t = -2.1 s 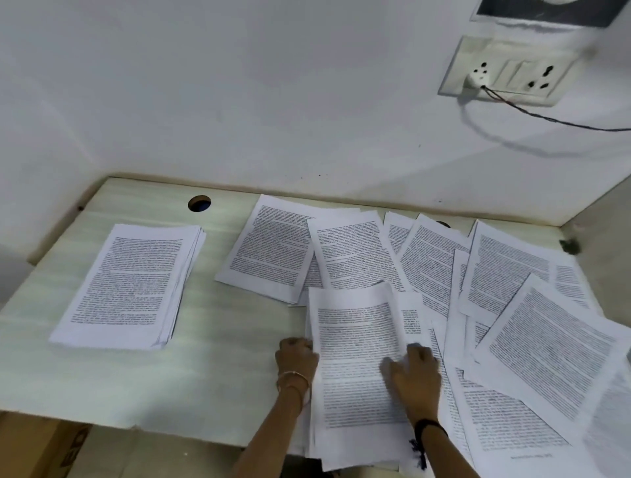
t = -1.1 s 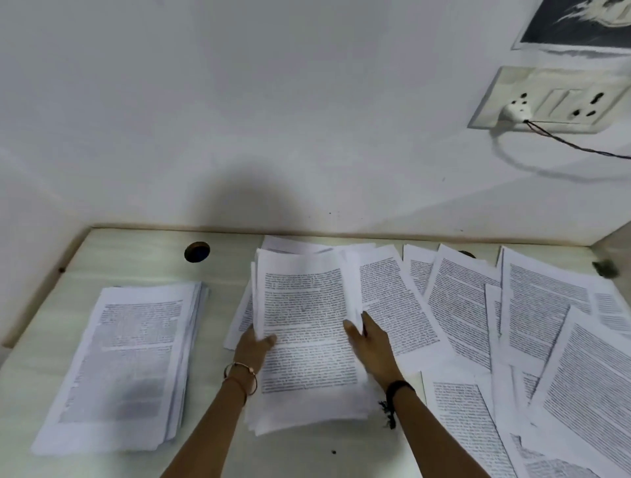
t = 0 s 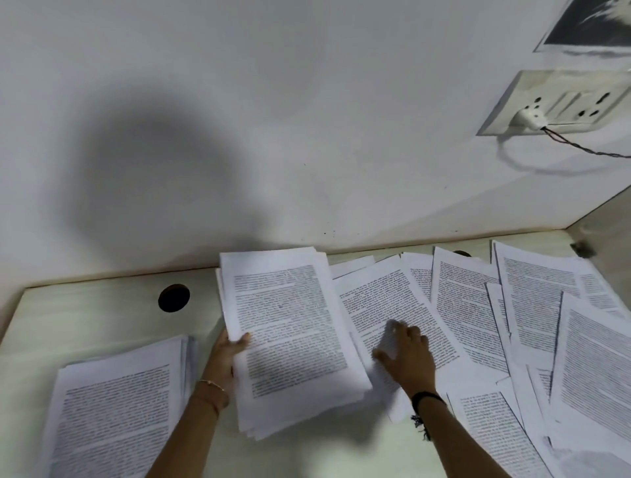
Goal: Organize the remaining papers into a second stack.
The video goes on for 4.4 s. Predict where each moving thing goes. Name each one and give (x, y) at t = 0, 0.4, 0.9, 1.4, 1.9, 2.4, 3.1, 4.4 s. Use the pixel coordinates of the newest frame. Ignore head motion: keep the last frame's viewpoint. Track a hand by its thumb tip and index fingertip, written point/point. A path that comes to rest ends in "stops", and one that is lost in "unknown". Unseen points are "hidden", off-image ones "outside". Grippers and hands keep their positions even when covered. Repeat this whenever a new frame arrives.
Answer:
bundle of printed sheets: (291, 335) (305, 318) (370, 342) (345, 338) (330, 339) (322, 340) (343, 352) (328, 374)
left hand: (262, 333)/(252, 318) (270, 324)/(272, 300) (337, 348)/(326, 343) (331, 333)/(307, 327) (288, 335)/(275, 331) (289, 350)/(272, 328) (362, 392)/(341, 377) (282, 385)/(268, 385)
right hand: (375, 350)/(396, 324) (348, 312)/(336, 306) (405, 337)/(416, 323) (373, 331)/(384, 308) (377, 319)/(372, 302) (378, 326)/(367, 327) (382, 370)/(393, 363) (378, 448)/(368, 413)

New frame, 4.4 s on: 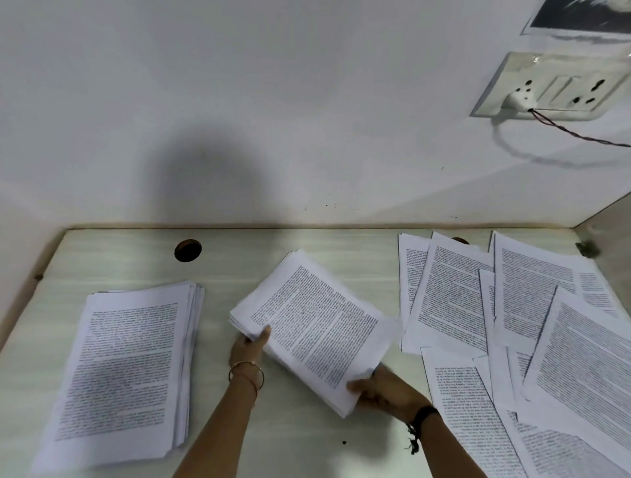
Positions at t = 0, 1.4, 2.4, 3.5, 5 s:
thick stack of printed papers: (123, 372) (123, 372) (123, 372) (123, 372) (161, 366)
bundle of printed sheets: (314, 328) (309, 356) (303, 313) (328, 308) (147, 362)
left hand: (272, 332)/(261, 333) (276, 301)/(278, 289) (268, 360)/(269, 355) (320, 352)/(312, 352) (78, 405)/(93, 381)
right hand: (348, 392)/(345, 365) (361, 296)/(358, 292) (362, 337)/(360, 342) (338, 350)/(350, 325) (194, 389)/(196, 371)

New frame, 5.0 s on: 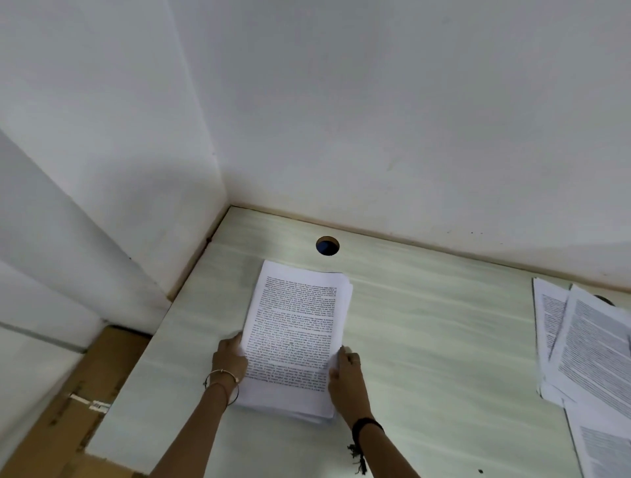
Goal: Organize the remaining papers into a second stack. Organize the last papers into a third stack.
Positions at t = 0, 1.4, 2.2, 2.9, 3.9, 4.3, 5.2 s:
thick stack of printed papers: (293, 343) (419, 337) stops
bundle of printed sheets: outside outside outside (622, 394) (535, 382) (508, 351) (480, 294)
left hand: (236, 356)/(243, 339) (576, 472)/(577, 457) outside outside (611, 372)/(578, 351) (571, 342)/(532, 328) (563, 332)/(549, 320)
right hand: (338, 371)/(336, 355) outside outside outside outside outside outside

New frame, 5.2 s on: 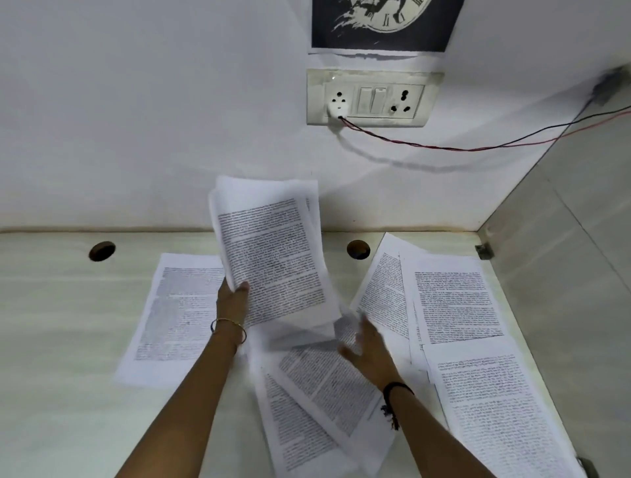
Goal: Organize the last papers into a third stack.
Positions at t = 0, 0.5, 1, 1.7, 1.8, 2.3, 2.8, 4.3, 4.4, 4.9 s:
bundle of printed sheets: (273, 261) (240, 312) (252, 342) (332, 402) (337, 407) (433, 416) (505, 431) (338, 309) (324, 312) (315, 313)
left hand: (246, 284)/(244, 276) (230, 345)/(230, 347) (239, 360)/(234, 354) (308, 382)/(286, 374) (316, 390)/(297, 383) (412, 407)/(398, 383) (484, 427)/(473, 402) (303, 306)/(305, 322) (294, 323)/(289, 326) (312, 343)/(307, 340)
right hand: (333, 346)/(363, 312) (343, 383)/(347, 374) (381, 341)/(389, 325) (372, 376)/(382, 352) (376, 379)/(386, 356) (465, 388)/(466, 374) (522, 423)/(522, 416) (376, 312)/(390, 297) (361, 313)/(371, 296) (384, 325)/(395, 335)

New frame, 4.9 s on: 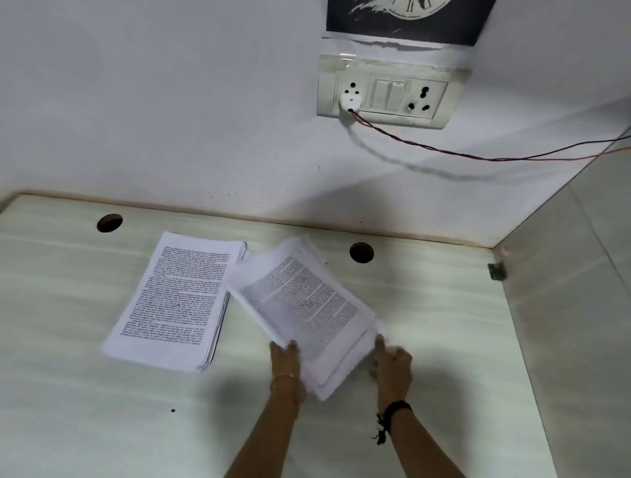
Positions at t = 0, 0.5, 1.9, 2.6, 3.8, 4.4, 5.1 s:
bundle of printed sheets: (304, 313) (347, 333) (319, 402) (324, 393) (296, 308) (325, 313) (347, 322)
left hand: (297, 344)/(293, 340) (282, 314)/(270, 319) (270, 332)/(280, 320) (268, 329)/(264, 312) (267, 344)/(259, 334) (332, 373)/(327, 354) (288, 329)/(277, 300)
right hand: (375, 336)/(386, 347) (410, 353)/(415, 343) (329, 328)/(338, 319) (370, 319)/(360, 319) (357, 328)/(353, 317) (353, 348)/(373, 342) (400, 330)/(409, 327)

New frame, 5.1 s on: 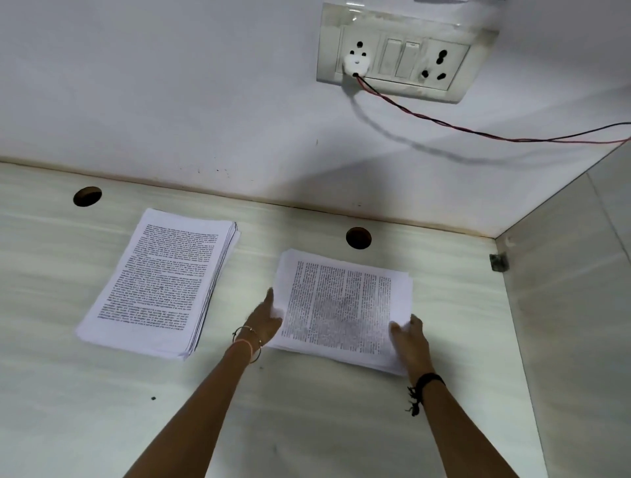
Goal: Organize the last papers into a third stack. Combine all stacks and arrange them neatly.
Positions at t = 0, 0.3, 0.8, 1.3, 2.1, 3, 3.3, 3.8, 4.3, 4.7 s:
thick stack of printed papers: (160, 282) (160, 282) (160, 282) (160, 282) (160, 282) (164, 287) (159, 242) (166, 243) (148, 242) (150, 246)
bundle of printed sheets: (340, 310) (326, 300) (299, 298) (300, 307) (161, 280) hidden hidden hidden hidden hidden
left hand: (278, 317)/(267, 286) (274, 302)/(265, 303) (274, 337)/(259, 323) (259, 346)/(255, 318) (97, 291)/(109, 276) (136, 276)/(146, 266) (116, 240)/(135, 228) (122, 249)/(124, 237) (107, 243)/(118, 231) (108, 239)/(114, 225)
right hand: (395, 322)/(405, 318) (366, 338)/(367, 338) (360, 317)/(364, 320) (344, 317)/(350, 322) (206, 303)/(199, 291) (197, 295)/(213, 282) (184, 254)/(194, 247) (186, 249)/(202, 249) (161, 200)/(196, 202) (229, 187)/(213, 183)

